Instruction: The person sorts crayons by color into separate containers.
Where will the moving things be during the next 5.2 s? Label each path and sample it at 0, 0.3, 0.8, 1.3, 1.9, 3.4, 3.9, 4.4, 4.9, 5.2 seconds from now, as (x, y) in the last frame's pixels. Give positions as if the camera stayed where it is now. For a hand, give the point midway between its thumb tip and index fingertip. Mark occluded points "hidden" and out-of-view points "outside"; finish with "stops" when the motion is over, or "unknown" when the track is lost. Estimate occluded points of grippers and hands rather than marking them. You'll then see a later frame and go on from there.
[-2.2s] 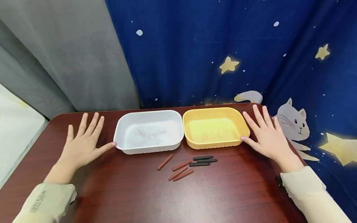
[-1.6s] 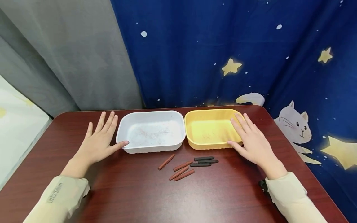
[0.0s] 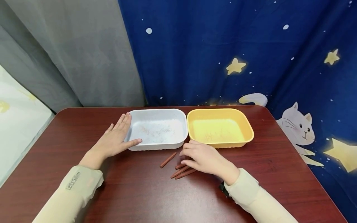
brown crayon: (181, 166) (181, 166) (179, 167) (179, 168) (180, 169) (164, 159) (157, 147) (153, 135) (151, 127) (153, 127)
right hand: (179, 161) (176, 165) (177, 168) (177, 169) (178, 169) (161, 158) (154, 147) (149, 135) (147, 127) (148, 127)

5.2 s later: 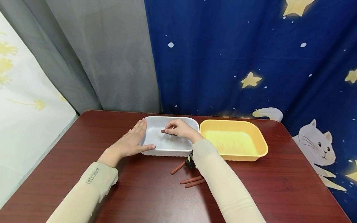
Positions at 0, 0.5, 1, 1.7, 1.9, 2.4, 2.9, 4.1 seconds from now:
brown crayon: (168, 133) (166, 136) (168, 145) stops
brown crayon: (178, 168) (178, 168) (178, 168) (178, 168) (178, 168) (178, 168) (178, 168) (181, 176)
right hand: (162, 132) (161, 136) (163, 137) (163, 133) (165, 132) (173, 142) (172, 166) (177, 178)

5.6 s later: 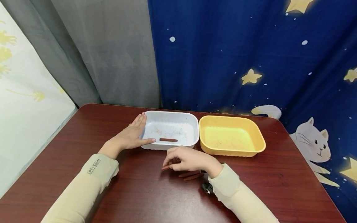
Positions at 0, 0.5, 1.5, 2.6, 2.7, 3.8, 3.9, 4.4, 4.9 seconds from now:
brown crayon: (168, 166) (166, 153) (164, 130) (165, 134) (165, 135) stops
right hand: (164, 168) (162, 154) (159, 130) (159, 135) (159, 135) (168, 126) (170, 127) (179, 141) (180, 163)

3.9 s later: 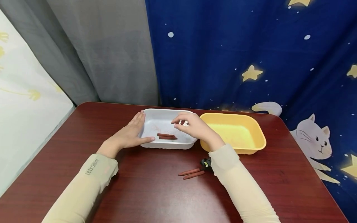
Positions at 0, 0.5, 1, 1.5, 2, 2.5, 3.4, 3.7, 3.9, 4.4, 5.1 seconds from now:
brown crayon: (189, 172) (189, 172) (189, 172) (189, 172) (188, 174) (188, 174) (183, 170) (180, 167) (179, 166) (173, 162) (170, 142)
right hand: (169, 125) (178, 140) (180, 162) (182, 171) (186, 174) (186, 174) (181, 170) (177, 168) (176, 167) (170, 163) (166, 144)

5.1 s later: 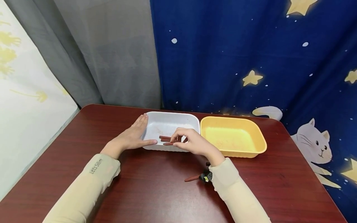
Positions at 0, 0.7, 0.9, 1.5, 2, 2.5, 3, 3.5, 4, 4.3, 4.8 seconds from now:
brown crayon: (172, 144) (174, 129) (172, 128) (169, 130) (171, 135) stops
right hand: (168, 145) (170, 129) (168, 128) (165, 130) (167, 135) (169, 136) (169, 129) (179, 127) (190, 129) (195, 135) (190, 156)

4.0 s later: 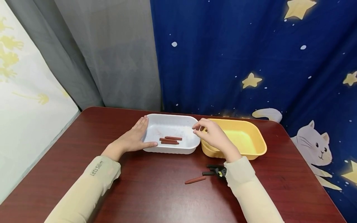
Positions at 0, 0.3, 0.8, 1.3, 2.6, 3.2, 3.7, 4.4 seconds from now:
brown crayon: (195, 180) (195, 180) (195, 180) (195, 180) (192, 178) (186, 170) (181, 165) (171, 152)
right hand: (190, 131) (195, 137) (190, 157) (191, 174) (192, 178) (185, 172) (180, 166) (170, 153)

